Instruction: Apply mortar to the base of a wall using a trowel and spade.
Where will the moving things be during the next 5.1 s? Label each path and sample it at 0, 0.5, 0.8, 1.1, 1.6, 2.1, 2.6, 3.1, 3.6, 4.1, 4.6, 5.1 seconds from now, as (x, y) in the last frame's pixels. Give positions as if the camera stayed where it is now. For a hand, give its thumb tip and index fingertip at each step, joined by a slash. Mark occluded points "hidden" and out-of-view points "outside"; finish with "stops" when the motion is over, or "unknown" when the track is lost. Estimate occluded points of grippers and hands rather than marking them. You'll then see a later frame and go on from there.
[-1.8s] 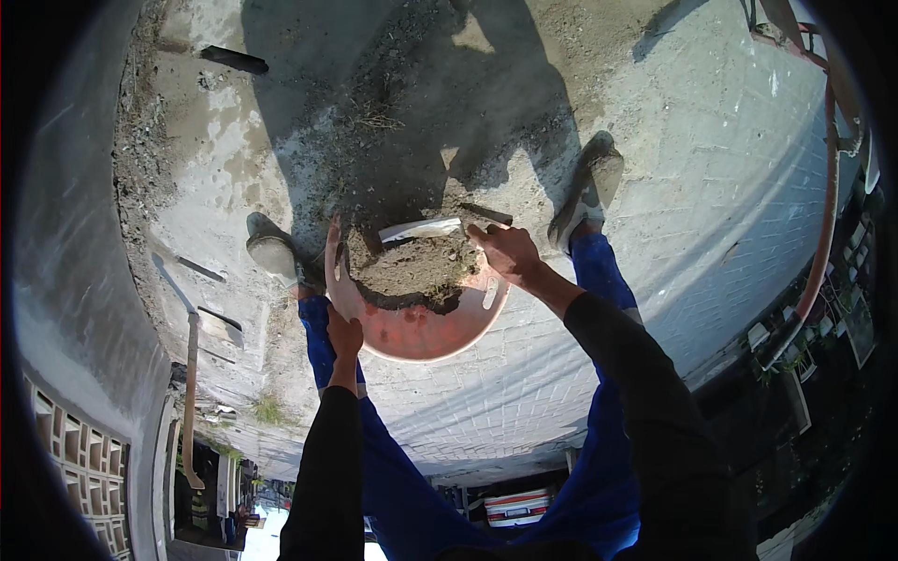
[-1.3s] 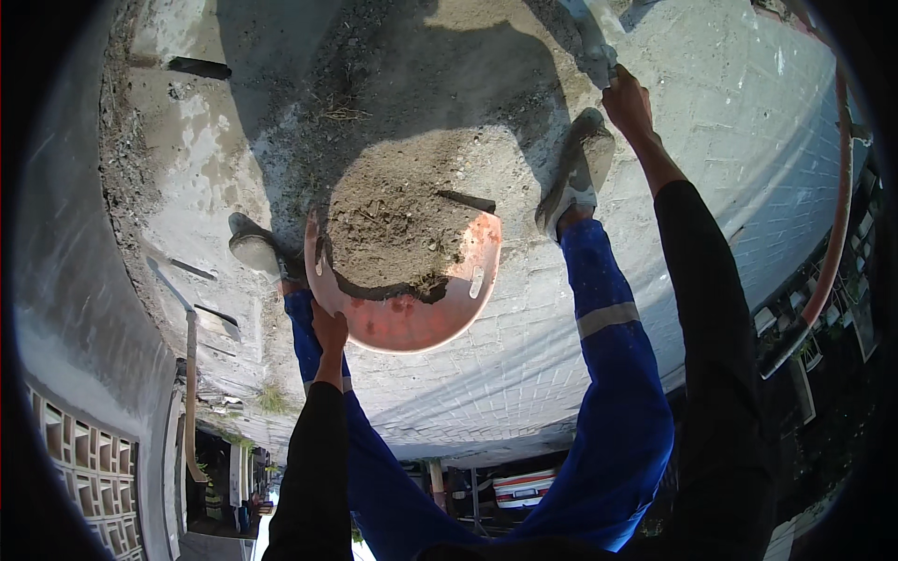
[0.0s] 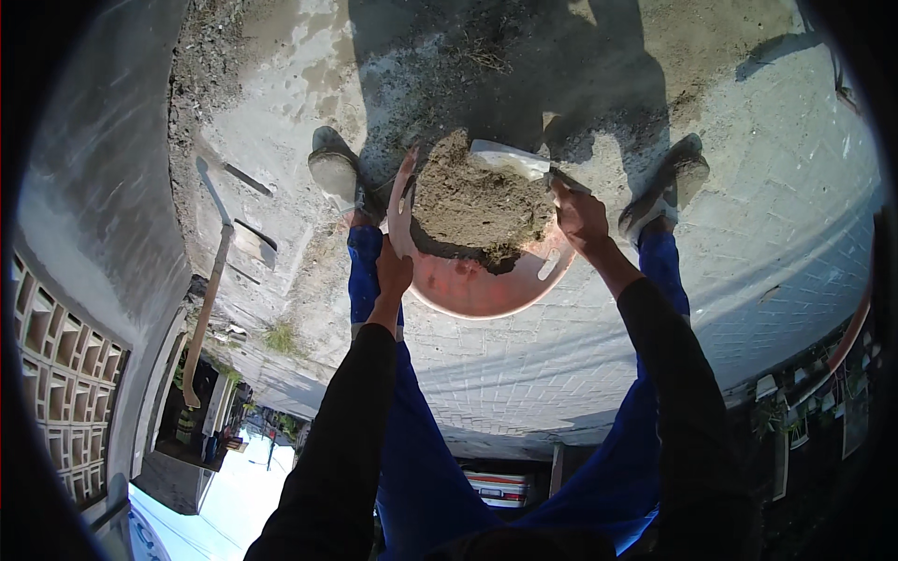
orange plastic scoop pan: (477, 244) (467, 242) (463, 243) (476, 246) (477, 244) (491, 277) hidden hidden (482, 423) (354, 318) (308, 324) (296, 292)
square metal trowel with wooden handle: (526, 165) (497, 145) (531, 171) (513, 205) (595, 117) (595, 117) (595, 117) (595, 117) (595, 117) (587, 113) (235, 134) (203, 65)
left hand: (399, 256)/(381, 233) (399, 254)/(388, 231) (399, 250)/(388, 227) (408, 247)/(401, 227) (412, 189)/(397, 179) (416, 245)/(400, 240) unknown
right hand: (560, 198)/(550, 180) (516, 185)/(509, 161) (556, 222)/(555, 202) (547, 236)/(542, 215) (562, 255)/(576, 253) (543, 305)/(540, 302) unknown

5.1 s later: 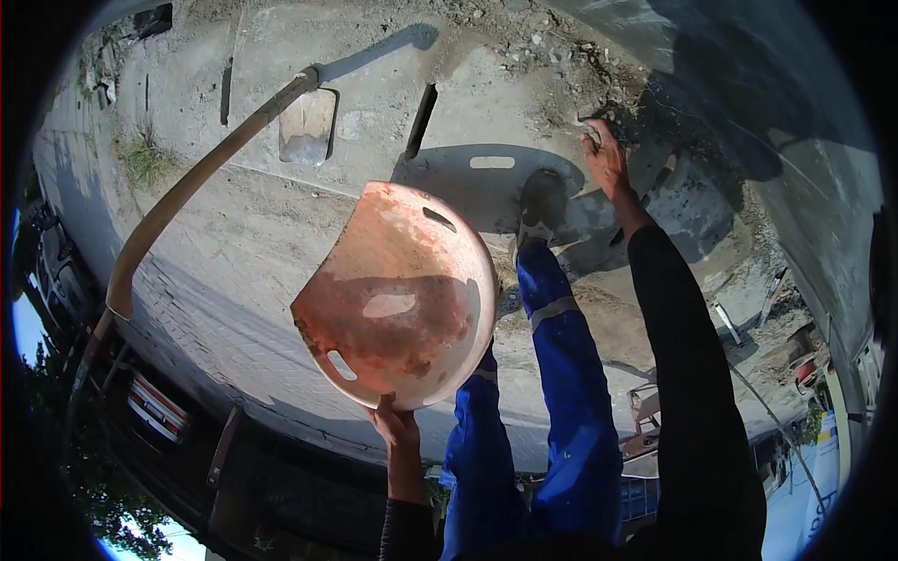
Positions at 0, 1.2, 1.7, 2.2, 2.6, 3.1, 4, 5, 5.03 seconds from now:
orange plastic scoop pan: (398, 297) (445, 123) (430, 130) (430, 130) (430, 130) (430, 130) (220, 205) (172, 261) (174, 257)
square metal trowel with wooden handle: (589, 126) outside outside outside outside outside (366, 45) (308, 196) (312, 177)
hoe with curved wooden handle: (217, 157) (217, 157) (197, 172) (194, 209) (217, 272) (250, 293) (225, 276) stops
left hand: (388, 392)/(370, 375) (376, 129)/(342, 113) (241, 121)/(243, 128) (216, 168)/(218, 172) (225, 237)/(226, 239) (263, 249)/(270, 261) (248, 266)/(229, 264) (196, 284)/(191, 291) (197, 284)/(192, 292)
right hand: (579, 138)/(586, 127) outside outside outside outside outside (339, 45)/(350, 46) (333, 200)/(344, 201) (336, 190)/(347, 192)

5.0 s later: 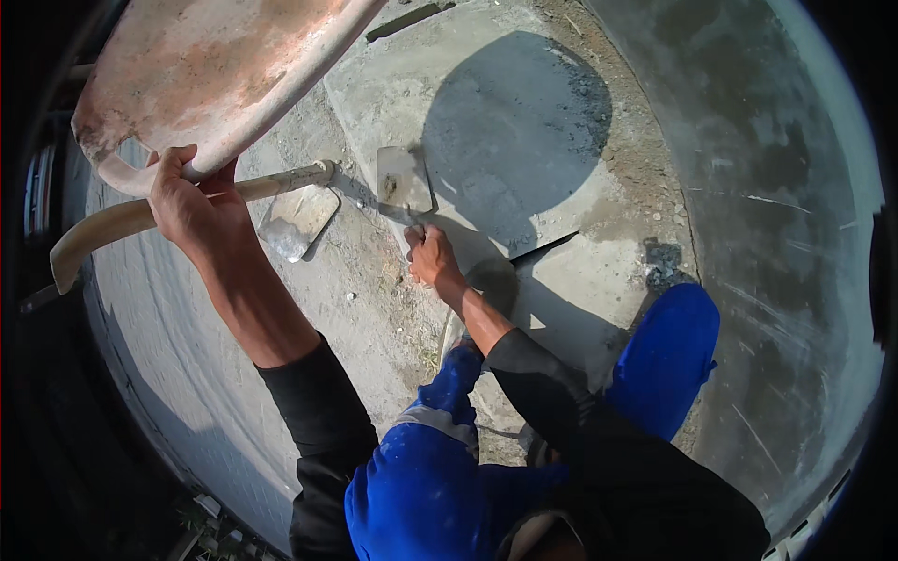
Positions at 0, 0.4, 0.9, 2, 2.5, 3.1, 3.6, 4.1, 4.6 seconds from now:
orange plastic scoop pan: (213, 67) (330, 16) (385, 80) (403, 94) stops
square metal trowel with wooden handle: (406, 192) (535, 96) (581, 128) (646, 152) (625, 126) (629, 121) (613, 83) outside (624, 106)
left hand: (185, 146)/(163, 144) (263, 114)/(239, 100) (280, 130)/(277, 104) (539, 152)/(529, 122) (533, 150)/(526, 122) (530, 153)/(522, 123) (527, 153)/(522, 124) (533, 156)/(525, 123) (530, 162)/(523, 132)
right hand: (407, 228)/(411, 240) (525, 116)/(521, 129) (578, 145)/(570, 152) (673, 178)/(678, 166) (650, 137)/(657, 126) (640, 164)/(649, 165) (637, 108)/(647, 105) (605, 10)/(620, 17) (676, 129)/(670, 118)

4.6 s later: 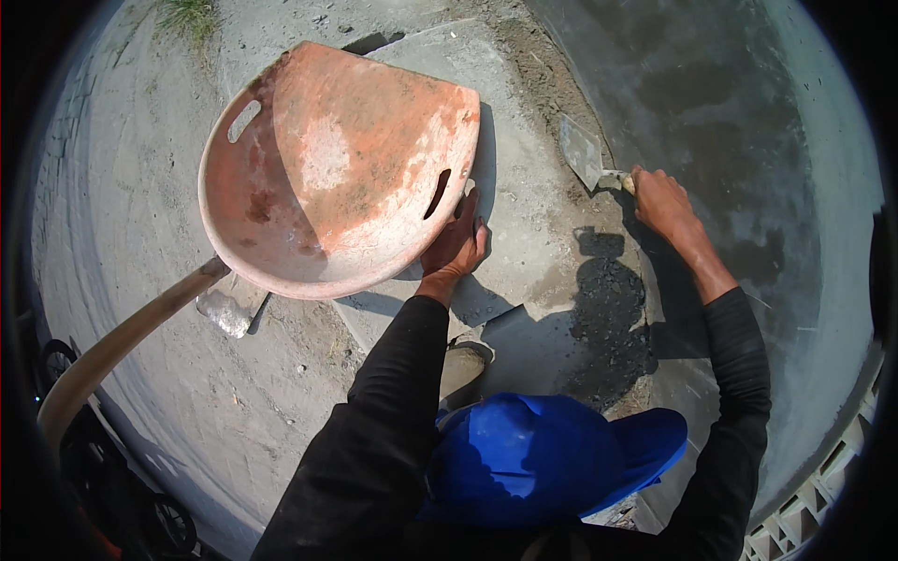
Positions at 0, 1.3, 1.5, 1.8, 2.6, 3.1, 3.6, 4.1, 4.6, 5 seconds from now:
orange plastic scoop pan: (334, 168) (334, 168) (334, 168) (334, 168) (334, 168) (334, 168) (334, 168) (349, 148) (463, 221) (472, 216)
square metal trowel with wooden handle: (589, 163) (590, 164) (546, 113) (555, 95) (563, 108) (591, 238) (591, 232) (593, 239) (626, 360) (601, 381)
left hand: (482, 225)/(475, 190) (486, 223)/(479, 184) (474, 220)/(465, 181) (485, 219)/(480, 183) (492, 219)/(489, 187) (477, 214)/(471, 182) (475, 212)/(469, 179) (456, 207)/(469, 165) (524, 320)/(549, 290) (628, 263)/(627, 218)
right hand: (645, 193)/(639, 179) (597, 207)/(604, 200) (535, 158)/(544, 157) (516, 120)/(522, 126) (537, 130)/(538, 136) (558, 248)/(555, 253) (561, 245)/(558, 249) (571, 263)/(565, 269) (590, 377)/(596, 378) (580, 385)/(577, 389)

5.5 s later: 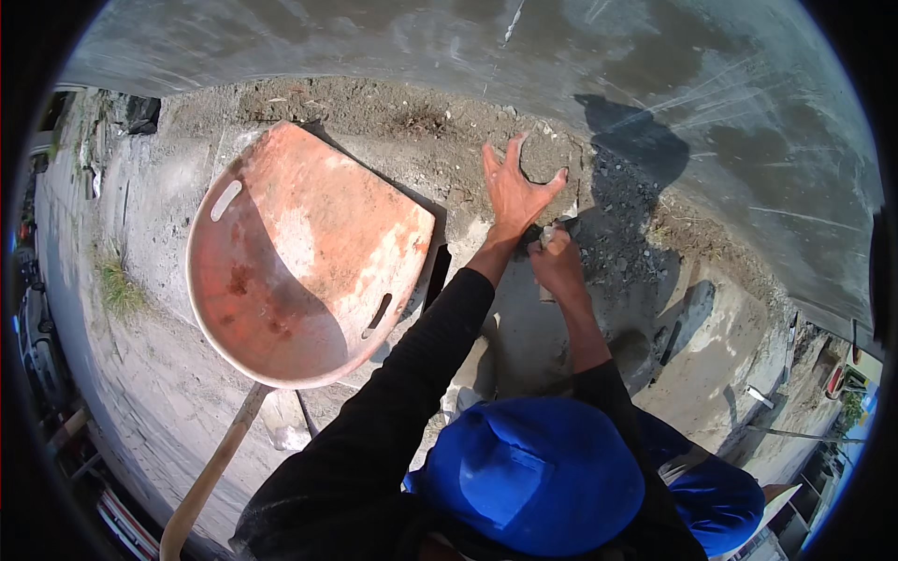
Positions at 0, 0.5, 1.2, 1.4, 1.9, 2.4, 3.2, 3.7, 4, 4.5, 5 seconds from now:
square metal trowel with wooden handle: (550, 189) (379, 181) (585, 145) (569, 150) (580, 158) (606, 166) (546, 183) (510, 263) (527, 238) (671, 280) (654, 233)
left hand: (554, 176)/(516, 135) (291, 214)/(244, 229) (507, 173)/(496, 139) (507, 178)/(493, 144) (502, 162)/(486, 133) (515, 182)/(502, 142) (530, 177)/(504, 140) (434, 298)/(430, 280) (448, 245)/(416, 222) (554, 204)/(519, 163) (539, 161)/(502, 121)
right hand: (527, 244)/(538, 236) (437, 241)/(440, 211) (598, 193)/(603, 174) (588, 188)/(589, 172) (601, 199)/(602, 187) (626, 202)/(628, 189) (532, 247)/(534, 246) (562, 293)/(568, 277) (566, 261)/(577, 252) (658, 312)/(666, 313) (640, 267)/(645, 265)

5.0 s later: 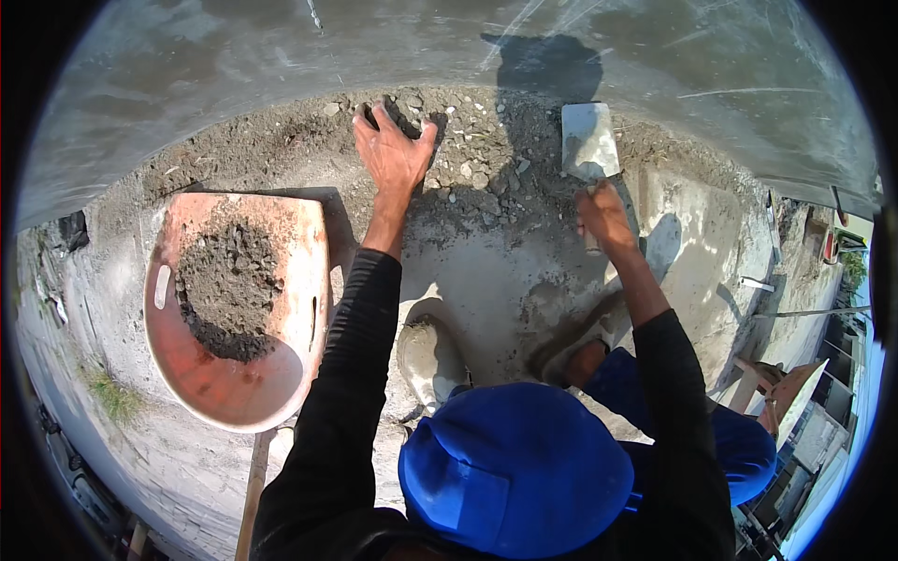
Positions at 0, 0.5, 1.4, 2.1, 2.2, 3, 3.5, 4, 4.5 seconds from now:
square metal trowel with wooden handle: (589, 154) (569, 154) (524, 166) (519, 264) (546, 231) (552, 300) (501, 230) (602, 144) (499, 226)
left hand: (436, 121)/(384, 97) (472, 129)/(435, 99) (517, 145)/(493, 113) (351, 273)/(313, 241) (417, 253)/(369, 213) (417, 213)/(395, 177) (432, 174)/(407, 141) (434, 152)/(419, 119) (370, 114)/(368, 89)
right hand: (584, 195)/(590, 191) (561, 188)/(565, 192) (503, 215)/(509, 211) (558, 275)/(550, 261) (580, 258)/(575, 242) (590, 350)/(590, 348) (510, 257)/(515, 263) (659, 210)/(656, 176) (530, 295)/(544, 279)

